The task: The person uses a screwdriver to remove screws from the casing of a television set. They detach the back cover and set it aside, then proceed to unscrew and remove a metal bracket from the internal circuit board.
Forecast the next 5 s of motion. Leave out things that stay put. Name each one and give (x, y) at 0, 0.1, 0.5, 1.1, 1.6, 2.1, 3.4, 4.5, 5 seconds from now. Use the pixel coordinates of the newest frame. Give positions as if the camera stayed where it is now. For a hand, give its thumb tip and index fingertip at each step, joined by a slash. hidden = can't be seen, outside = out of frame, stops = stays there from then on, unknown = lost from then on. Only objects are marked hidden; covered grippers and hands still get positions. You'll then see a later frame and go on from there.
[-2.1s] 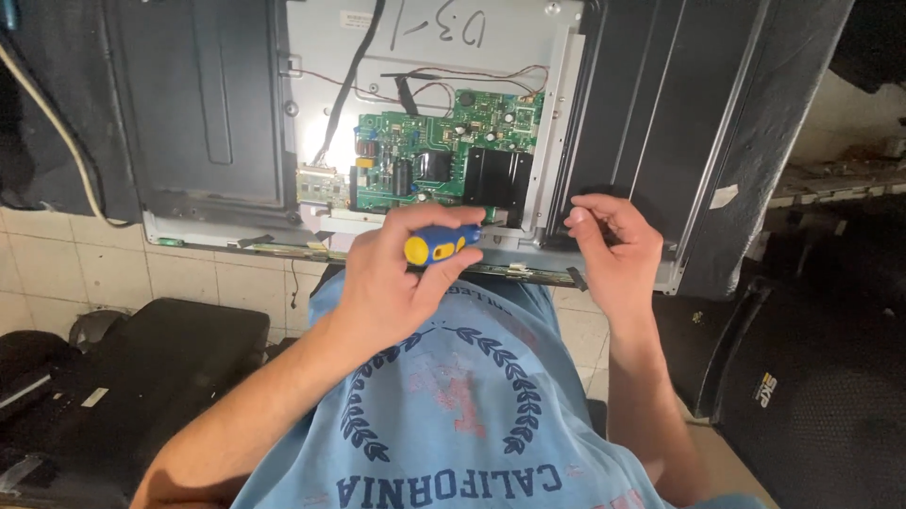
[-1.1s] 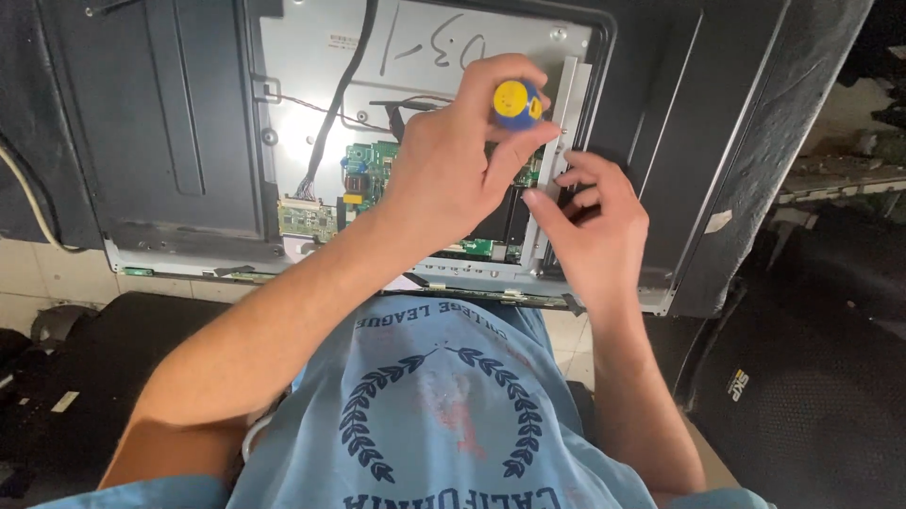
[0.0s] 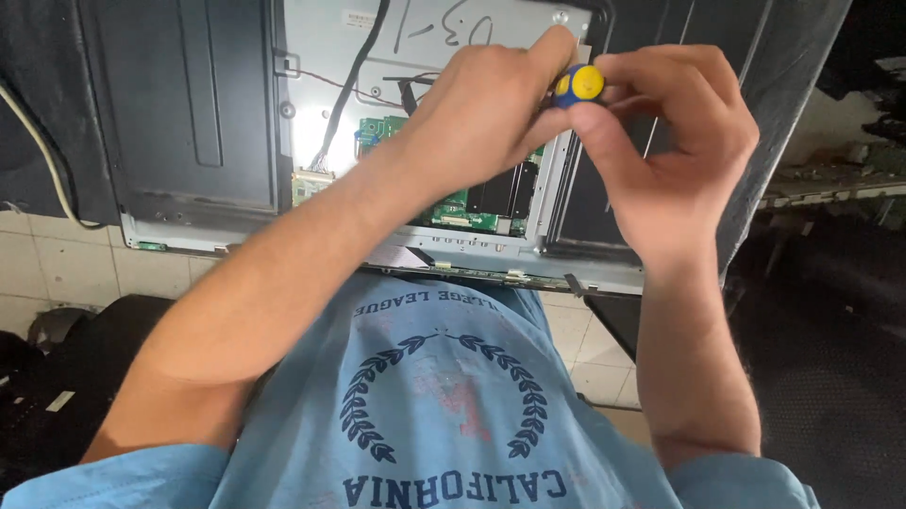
blue and yellow screwdriver: (578, 86) (571, 93) (558, 105) (551, 104) (556, 96) (556, 87) (554, 65) (457, 98) (332, 225)
left hand: (596, 121)/(551, 75) (586, 120)/(542, 85) (544, 111)/(545, 107) (558, 106)/(548, 99) (542, 111)/(520, 134) (547, 103)/(538, 124) (541, 103)/(529, 111) (536, 112)/(512, 111) (396, 205)/(380, 191)
right hand: (574, 102)/(599, 75) (556, 100)/(587, 80) (563, 122)/(547, 75) (530, 113)/(517, 100) (535, 112)/(511, 93) (525, 97)/(517, 89) (540, 89)/(544, 64) (569, 131)/(573, 81) (546, 181)/(550, 190)

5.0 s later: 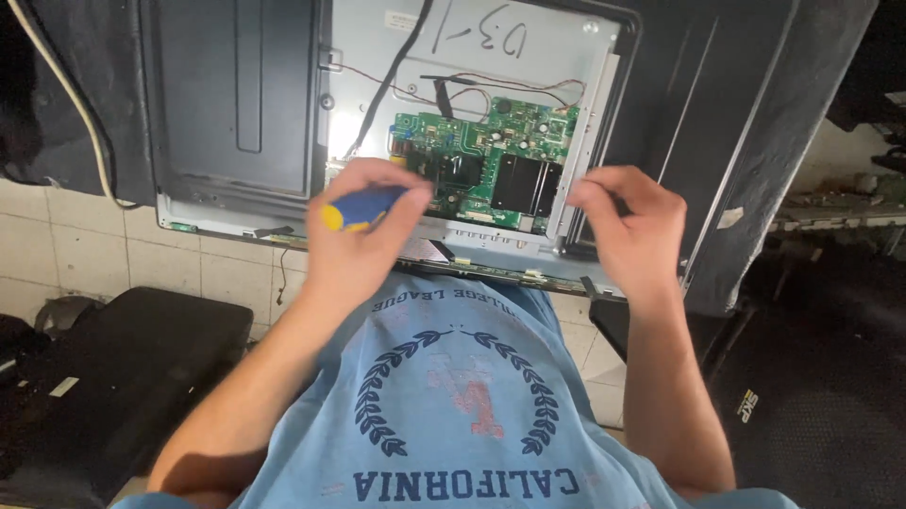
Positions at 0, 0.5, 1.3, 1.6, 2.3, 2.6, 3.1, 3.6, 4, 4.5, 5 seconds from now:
blue and yellow screwdriver: (368, 208) (258, 191) (297, 196) (293, 195) (289, 190) (287, 193) (295, 198) (266, 186) (263, 185) (291, 193) (281, 194)
left hand: (429, 191)/(415, 178) (307, 192)/(252, 159) (325, 197)/(293, 166) (325, 195)/(291, 170) (323, 192)/(290, 167) (319, 194)/(286, 169) (332, 201)/(297, 175) (299, 186)/(261, 161) (302, 181)/(262, 158) (324, 192)/(287, 169) (311, 191)/(274, 171)
right hand: (569, 179)/(573, 188) (665, 174)/(638, 197) (681, 184)/(645, 203) (657, 182)/(652, 194) (642, 174)/(641, 175) (632, 176)/(645, 167) (639, 173)/(635, 178) (651, 171)/(636, 182) (646, 166)/(634, 175) stops

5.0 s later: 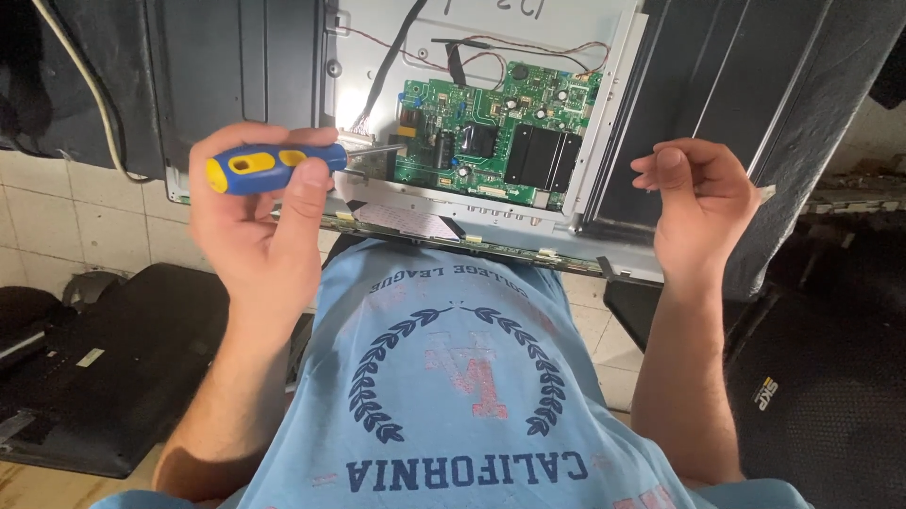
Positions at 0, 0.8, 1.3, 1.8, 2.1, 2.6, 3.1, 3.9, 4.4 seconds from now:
blue and yellow screwdriver: (286, 165) (294, 171) (350, 136) (252, 56) (454, 194) (533, 216) (546, 219) (542, 216) (588, 234)
left hand: (317, 162)/(279, 140) (333, 179)/(317, 153) (380, 146)/(364, 131) (253, 38)/(286, 46) (474, 213)/(475, 173) (556, 227)/(544, 200) (573, 234)/(553, 201) (567, 230)/(550, 199) (580, 232)/(549, 239)
right hand: (669, 144)/(660, 151) (692, 161)/(668, 179) (663, 158)/(638, 177) (609, 208)/(613, 205) (647, 217)/(646, 210) (567, 179)/(586, 194) (566, 173)/(585, 192) (571, 175)/(584, 191) (563, 171)/(583, 190)

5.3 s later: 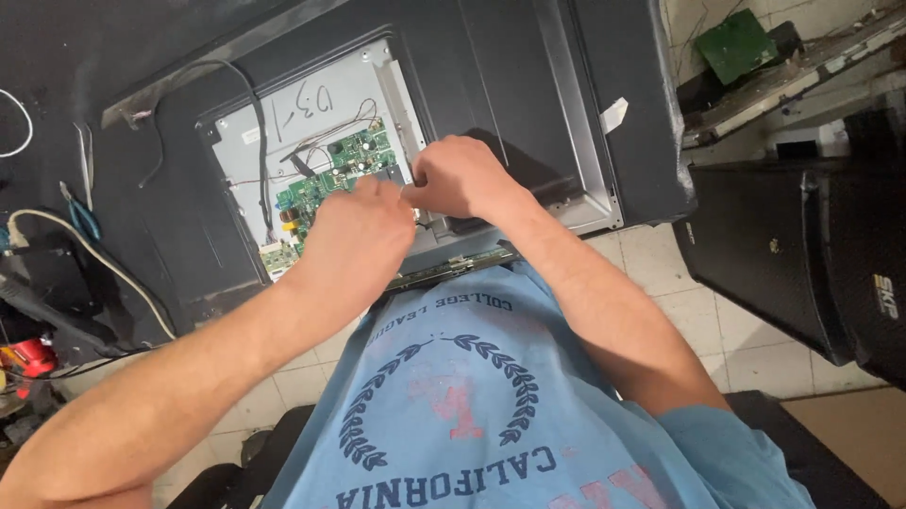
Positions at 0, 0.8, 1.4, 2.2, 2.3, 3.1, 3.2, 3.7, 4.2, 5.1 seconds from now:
blue and yellow screwdriver: (419, 219) (414, 228) (410, 223) (377, 226) (380, 227) (399, 224) (401, 224) (394, 224) (405, 225) (397, 224)
left hand: (374, 226)/(375, 237) (378, 238)/(371, 255) (375, 232)/(369, 246) (353, 240)/(342, 235) (364, 244)/(348, 237) (366, 235)/(360, 243) (362, 235)/(361, 244) (363, 241)/(355, 243) (374, 234)/(369, 242) (373, 239)/(363, 236)

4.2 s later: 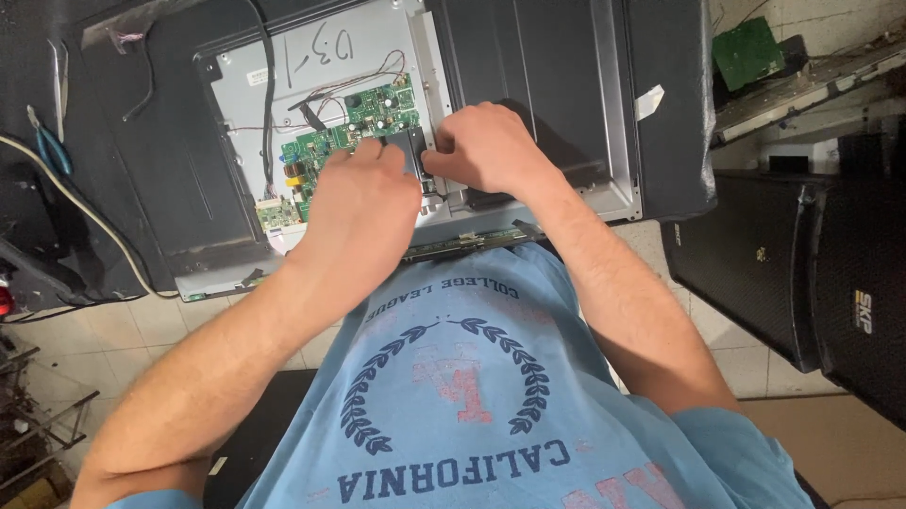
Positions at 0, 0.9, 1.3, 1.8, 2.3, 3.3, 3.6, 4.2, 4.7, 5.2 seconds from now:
blue and yellow screwdriver: (428, 195) (418, 194) (378, 189) (362, 199) hidden hidden hidden hidden hidden hidden
left hand: (393, 202)/(388, 210) (390, 207)/(381, 202) (368, 199)/(362, 190) (362, 211)/(349, 205) (377, 194)/(361, 186) (386, 196)/(375, 198) (404, 202)/(406, 207) (364, 204)/(385, 225) (404, 202)/(401, 216) (387, 201)/(394, 213)
right hand: (420, 157)/(451, 169) (424, 157)/(452, 170) (423, 157)/(451, 170) (421, 157)/(455, 164) (451, 157)/(476, 161) (431, 161)/(459, 166) (454, 156)/(467, 167) (449, 161)/(478, 155) (429, 156)/(464, 170) (436, 156)/(470, 167)

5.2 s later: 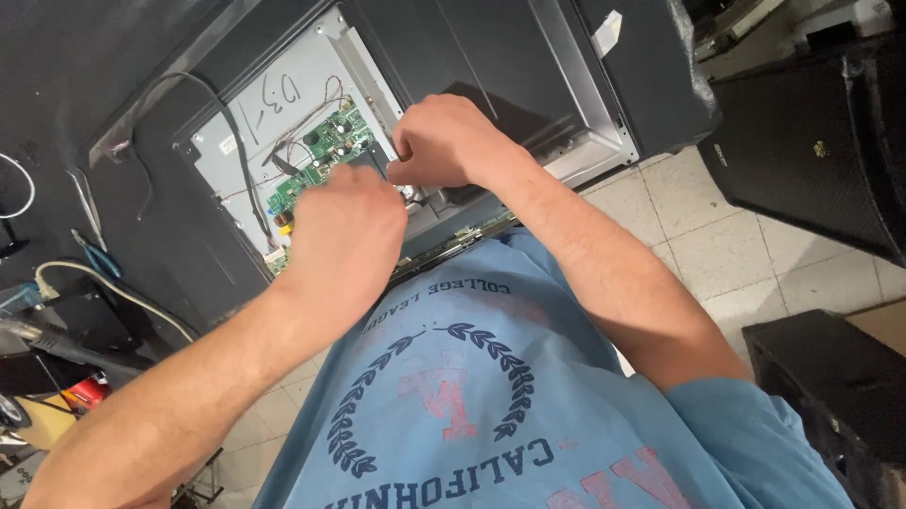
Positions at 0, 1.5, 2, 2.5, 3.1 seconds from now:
blue and yellow screwdriver: hidden (388, 202) (361, 199) (338, 201) (303, 216)
left hand: (356, 224)/(363, 234) (379, 201)/(345, 234) (372, 205)/(341, 217) (362, 206)/(354, 203) (314, 222)/(311, 212)

